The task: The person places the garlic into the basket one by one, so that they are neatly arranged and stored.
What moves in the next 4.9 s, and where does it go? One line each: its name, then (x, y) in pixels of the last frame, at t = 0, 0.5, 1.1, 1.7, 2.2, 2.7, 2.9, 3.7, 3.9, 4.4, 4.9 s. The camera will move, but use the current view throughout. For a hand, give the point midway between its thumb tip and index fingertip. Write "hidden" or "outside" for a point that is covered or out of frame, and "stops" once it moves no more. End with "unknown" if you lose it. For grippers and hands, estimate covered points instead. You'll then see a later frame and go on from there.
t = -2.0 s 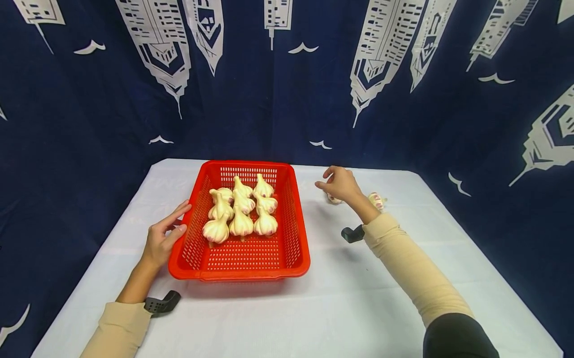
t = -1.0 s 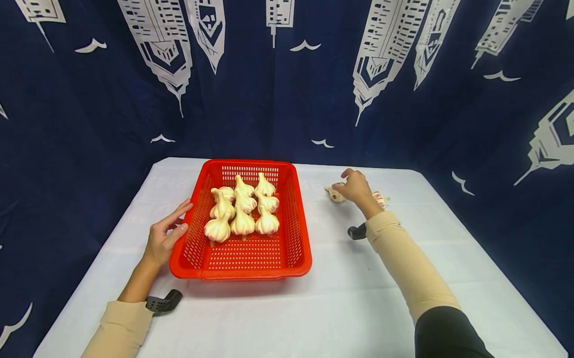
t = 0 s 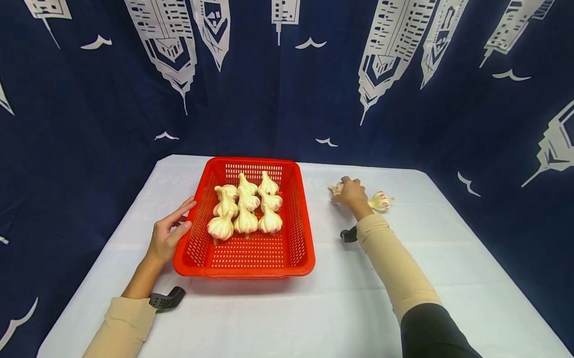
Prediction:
white garlic bulb: (340, 191) (341, 189) (339, 177) (325, 171) (310, 170) (286, 179) (276, 185) (240, 213) (238, 226) (232, 249) (234, 255)
right hand: (344, 189) (347, 188) (345, 178) (330, 172) (316, 171) (292, 182) (282, 189) (254, 218) (250, 228) (244, 248) (247, 255)

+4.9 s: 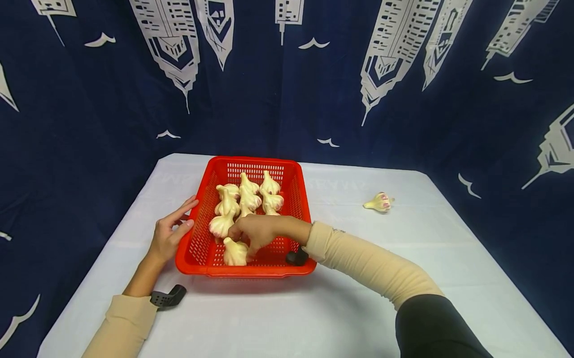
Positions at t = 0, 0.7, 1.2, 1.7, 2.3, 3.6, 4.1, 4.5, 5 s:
white garlic bulb: (380, 203) (380, 203) (380, 203) (380, 203) (380, 203) (379, 202) (377, 202) (378, 202) (374, 192)
right hand: (249, 254) (251, 233) (281, 211) (312, 201) (346, 184) (382, 196) (383, 203) (385, 201) (380, 190)

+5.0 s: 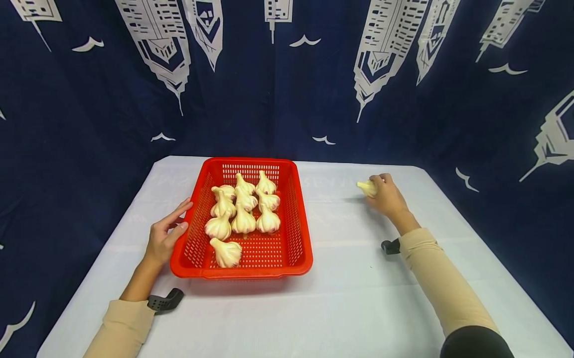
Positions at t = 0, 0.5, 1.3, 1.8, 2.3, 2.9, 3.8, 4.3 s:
white garlic bulb: (370, 189) (365, 185) (354, 179) (340, 174) (326, 172) (305, 174) (264, 196) (247, 207)
right hand: (376, 187) (370, 184) (356, 178) (344, 174) (332, 173) (312, 174) (274, 196) (257, 207)

